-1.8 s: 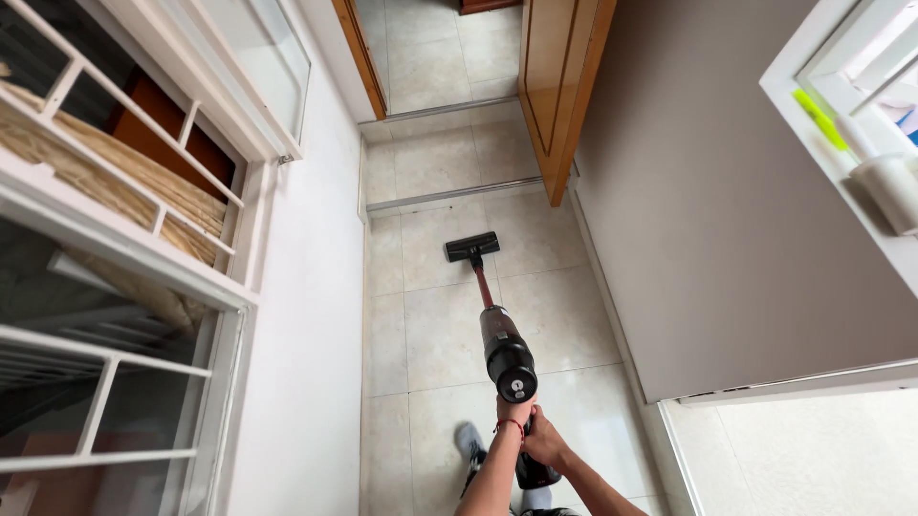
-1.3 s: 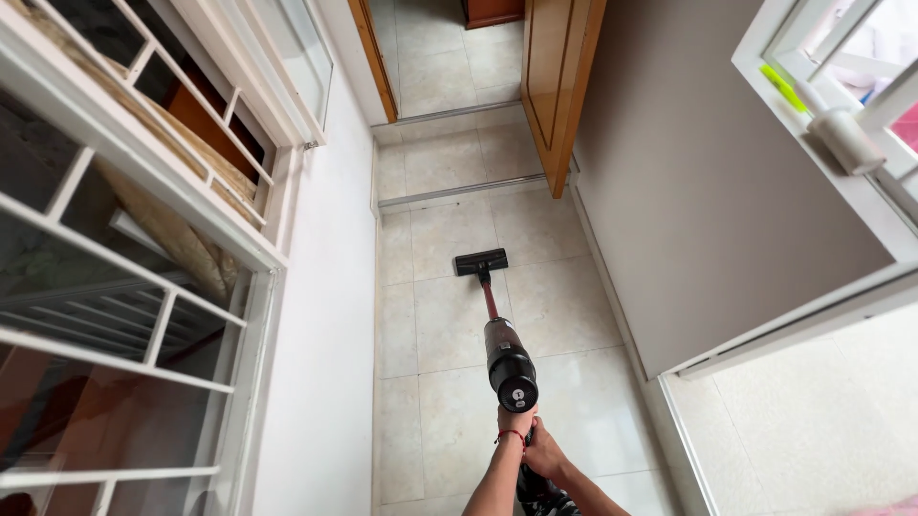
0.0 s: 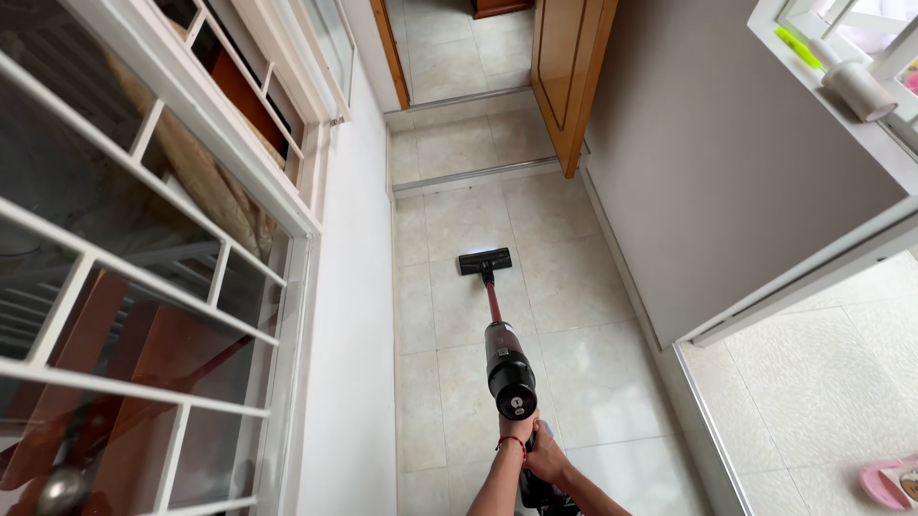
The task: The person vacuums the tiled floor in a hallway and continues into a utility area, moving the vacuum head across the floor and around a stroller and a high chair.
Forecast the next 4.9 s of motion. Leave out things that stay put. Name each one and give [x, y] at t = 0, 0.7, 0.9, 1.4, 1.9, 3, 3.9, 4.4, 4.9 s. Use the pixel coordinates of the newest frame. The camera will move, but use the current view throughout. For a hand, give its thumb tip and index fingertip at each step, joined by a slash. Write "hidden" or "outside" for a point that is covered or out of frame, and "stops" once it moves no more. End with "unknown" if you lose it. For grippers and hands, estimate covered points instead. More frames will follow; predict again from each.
black and red stick vacuum cleaner: [502, 343] [502, 273] [498, 256] [477, 226] [479, 195] [489, 187] [486, 170] stops
left hand: [536, 409]/[533, 415] [535, 336]/[531, 343] [528, 319]/[525, 325] [506, 284]/[502, 290] [509, 250]/[504, 256] [516, 238]/[512, 246] [514, 220]/[509, 225] [517, 223]/[514, 230] [517, 228]/[513, 233]
right hand: [511, 461]/[528, 426] [514, 373]/[525, 348] [506, 353]/[519, 328] [481, 310]/[495, 294] [482, 269]/[498, 256] [490, 258]/[507, 249] [490, 236]/[506, 227] [492, 241]/[510, 233] [491, 243]/[509, 235]

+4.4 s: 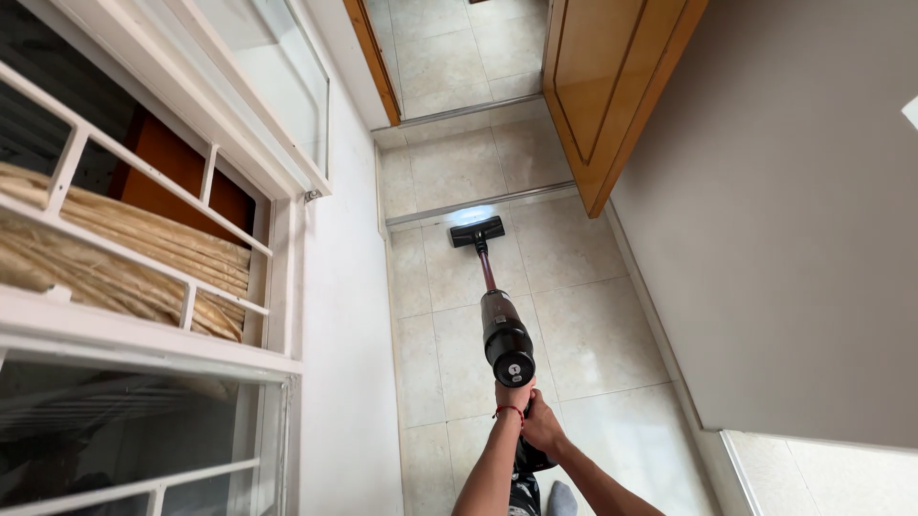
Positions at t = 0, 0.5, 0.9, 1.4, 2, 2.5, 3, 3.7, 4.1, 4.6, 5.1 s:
black and red stick vacuum cleaner: [499, 311] [497, 313] [497, 296] [479, 274] [479, 277] [481, 274] [474, 274] [460, 272] [465, 292] [478, 344] [484, 418]
left hand: [533, 375]/[529, 383] [533, 381]/[528, 387] [530, 359]/[521, 364] [516, 332]/[508, 340] [519, 337]/[515, 344] [519, 337]/[515, 341] [514, 333]/[509, 339] [495, 335]/[490, 340] [504, 355]/[499, 362] [522, 415]/[517, 420] [519, 508]/[514, 515]
right hand: [504, 418]/[526, 394] [504, 423]/[524, 397] [505, 397]/[521, 375] [498, 370]/[508, 342] [505, 376]/[514, 346] [498, 370]/[510, 346] [494, 366]/[504, 343] [469, 363]/[487, 344] [478, 389]/[495, 368] [494, 464]/[512, 432] outside

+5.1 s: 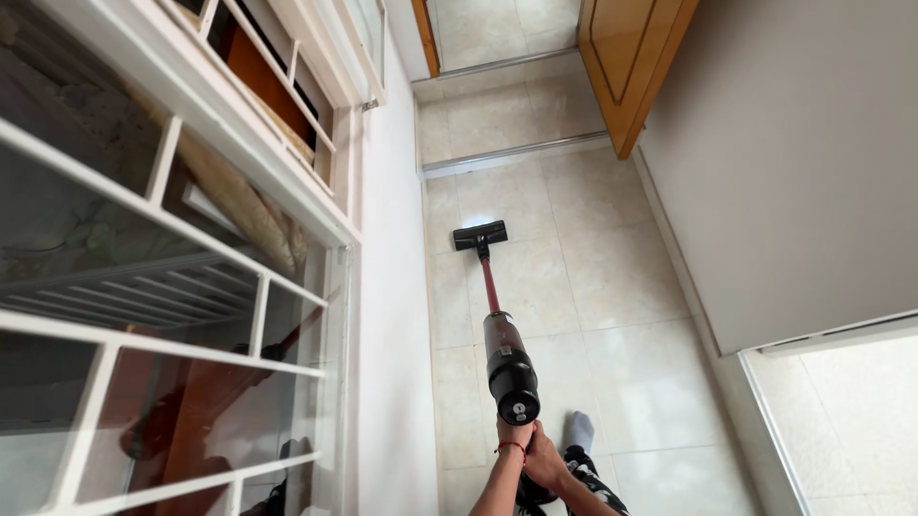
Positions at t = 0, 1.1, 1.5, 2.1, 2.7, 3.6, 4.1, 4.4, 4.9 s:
black and red stick vacuum cleaner: [502, 333] [511, 393] [517, 403] [523, 422] [528, 449] [536, 485] [543, 501] outside outside
left hand: [531, 411]/[527, 417] [550, 477]/[540, 475] [555, 487]/[552, 489] [564, 510]/[565, 515] outside outside outside outside outside
right hand: [504, 451]/[525, 423] outside/[545, 494] outside/[552, 497] outside outside outside outside outside outside

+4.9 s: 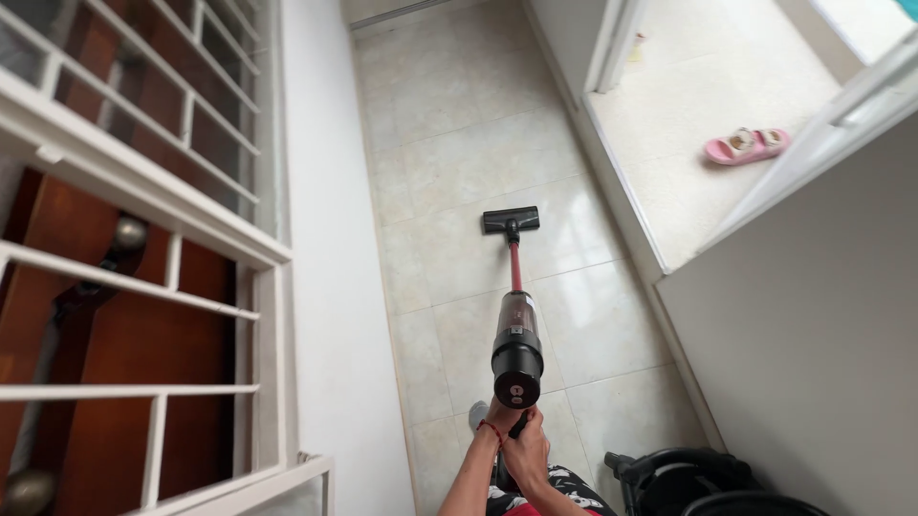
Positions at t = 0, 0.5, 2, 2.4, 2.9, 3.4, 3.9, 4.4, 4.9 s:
black and red stick vacuum cleaner: [516, 314] [568, 359] [643, 493] outside outside outside outside outside outside
left hand: [533, 400]/[530, 401] [561, 448]/[558, 452] outside outside outside outside outside outside outside
right hand: [503, 427]/[531, 403] [520, 467]/[555, 459] outside outside outside outside outside outside outside

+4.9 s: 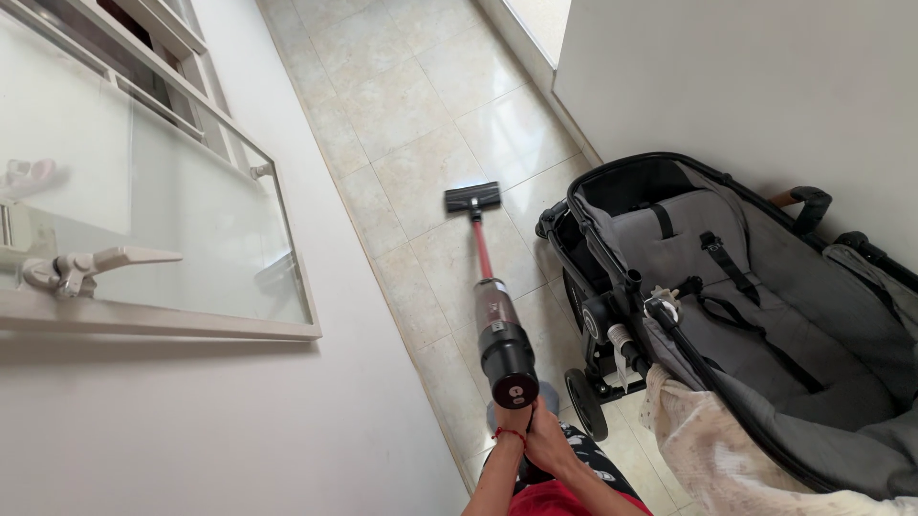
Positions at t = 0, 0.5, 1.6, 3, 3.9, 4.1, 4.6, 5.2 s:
black and red stick vacuum cleaner: [493, 302] [489, 304] [506, 260] [493, 269] [449, 191] [437, 176] [449, 209] [452, 272]
left hand: [527, 390]/[523, 389] [523, 387]/[521, 380] [508, 337]/[502, 343] [532, 337]/[519, 332] [486, 260]/[475, 258] [468, 246]/[447, 242] [484, 285]/[481, 287] [495, 336]/[468, 334]
right hand: [512, 423]/[524, 396] [500, 428]/[519, 395] [465, 369]/[497, 343] [514, 376]/[522, 343] [460, 278]/[475, 260] [449, 279]/[468, 246] [469, 305]/[479, 294] [487, 386]/[490, 376]

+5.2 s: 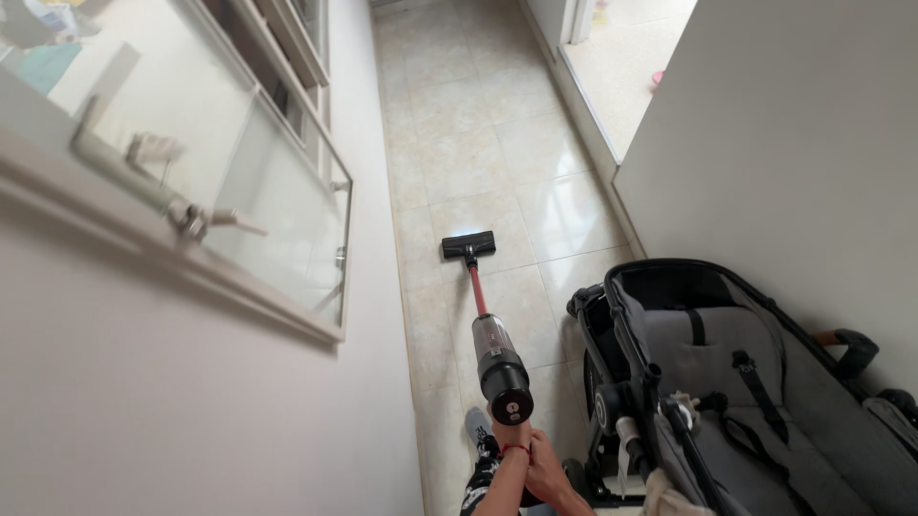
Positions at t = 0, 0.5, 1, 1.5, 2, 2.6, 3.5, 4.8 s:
black and red stick vacuum cleaner: [492, 337] [474, 361] [444, 353] [435, 326] [444, 271] [452, 226] [459, 286] [489, 375]
left hand: [520, 408]/[493, 400] [501, 421]/[489, 424] [478, 423]/[476, 439] [460, 391]/[437, 389] [469, 340]/[462, 340] [481, 291]/[472, 293] [490, 357]/[479, 362] [526, 460]/[487, 446]
right hand: [506, 456]/[510, 446] [493, 487]/[500, 465] [453, 475]/[458, 463] [432, 439]/[442, 428] [440, 357]/[453, 351] [448, 298]/[451, 298] [463, 373]/[461, 368] [505, 476]/[496, 473]

